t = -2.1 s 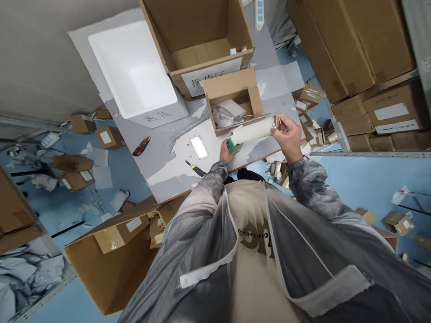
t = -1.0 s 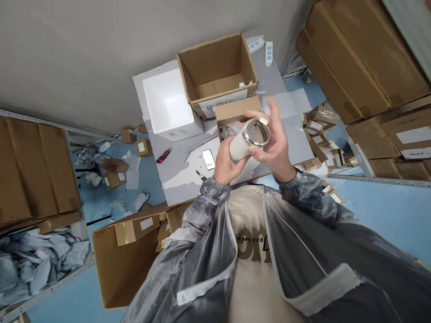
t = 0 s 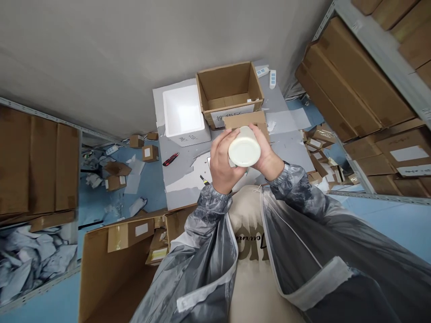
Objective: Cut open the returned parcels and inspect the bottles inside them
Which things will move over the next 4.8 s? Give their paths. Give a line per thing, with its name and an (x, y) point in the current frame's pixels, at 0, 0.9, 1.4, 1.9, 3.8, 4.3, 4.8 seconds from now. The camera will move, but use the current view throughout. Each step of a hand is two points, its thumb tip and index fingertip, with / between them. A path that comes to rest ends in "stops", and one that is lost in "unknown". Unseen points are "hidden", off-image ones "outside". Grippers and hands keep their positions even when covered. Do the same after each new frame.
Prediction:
white bottle with steel cap: (244, 148) (250, 147) (224, 147) (230, 160) (220, 164) (229, 163) hidden
left hand: (260, 158)/(238, 128) (248, 158)/(233, 131) (231, 144)/(220, 139) (233, 156)/(226, 152) (231, 165)/(224, 166) (241, 161)/(227, 152) (239, 154)/(236, 158)
right hand: (242, 114)/(232, 130) (241, 149)/(253, 139) (243, 158)/(247, 154) (236, 161)/(235, 159) (252, 162)/(244, 164) (250, 158)/(248, 160) unknown

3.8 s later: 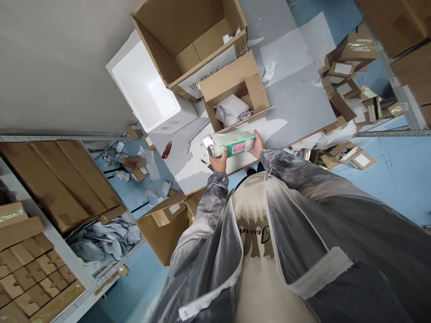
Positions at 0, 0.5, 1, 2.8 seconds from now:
small green and pink product box: (236, 144) (239, 141) (243, 141) (235, 106)
left hand: (227, 144)/(221, 145) (234, 144)/(218, 132) (230, 135)/(229, 136) (229, 96)/(205, 81)

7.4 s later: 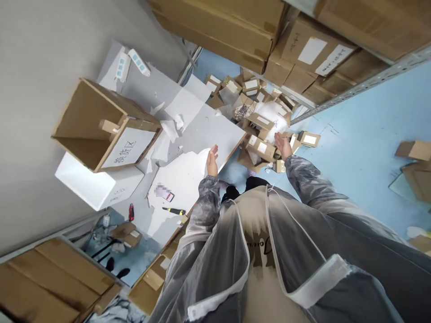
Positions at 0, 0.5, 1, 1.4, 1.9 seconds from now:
left hand: (209, 150)/(217, 146) (197, 191)/(207, 185) (194, 197)/(205, 193) (188, 210)/(196, 202) (175, 272)/(179, 258)
right hand: (280, 135)/(274, 132) (248, 148)/(247, 151) (223, 176)/(224, 174) (206, 197)/(212, 193) (169, 242)/(169, 239)

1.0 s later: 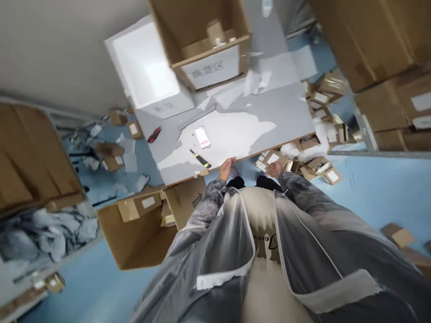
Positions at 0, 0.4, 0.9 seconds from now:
left hand: (231, 156)/(237, 160) (217, 164)/(223, 163) (168, 213)/(174, 204)
right hand: (263, 155)/(262, 154) (242, 163)/(245, 164) (190, 181)/(185, 179)

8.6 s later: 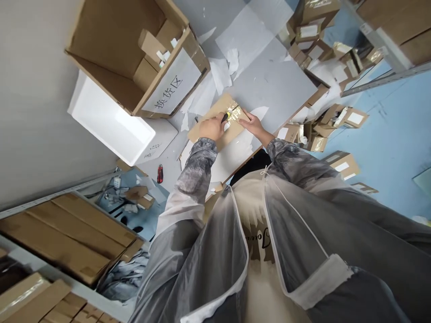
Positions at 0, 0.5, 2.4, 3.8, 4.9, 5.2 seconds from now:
taped cardboard parcel with white label: (219, 124) hidden (227, 118) (228, 123) (224, 123) (222, 124)
yellow and black utility knife: (224, 119) (224, 120) (192, 164) (205, 155) (218, 152) (213, 154)
left hand: (225, 123)/(222, 117) (222, 126)/(221, 117) (193, 170)/(190, 167) (204, 163)/(206, 153) (219, 156)/(215, 149) (215, 155)/(208, 149)

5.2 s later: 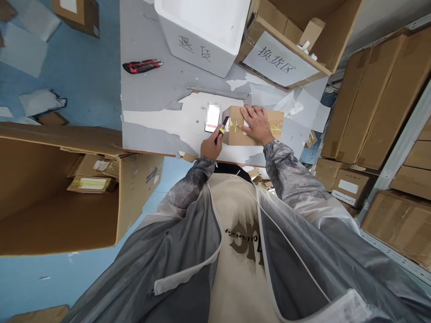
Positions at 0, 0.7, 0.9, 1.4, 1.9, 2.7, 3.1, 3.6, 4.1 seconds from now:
yellow and black utility knife: (221, 131) (224, 137) (223, 143) (210, 147) (221, 140) (227, 130) (225, 132) (226, 132) (226, 137)
left hand: (226, 134)/(220, 123) (221, 144)/(220, 133) (221, 149)/(220, 139) (208, 153)/(207, 143) (226, 143)/(217, 135) (228, 136)/(222, 125) (228, 137)/(219, 125) (227, 138)/(220, 124) (225, 145)/(224, 131)
right hand: (236, 125)/(238, 110) (235, 126)/(239, 108) (236, 125)/(239, 108) (237, 118)/(247, 101) (272, 124)/(269, 126) (239, 132)/(244, 110) stops

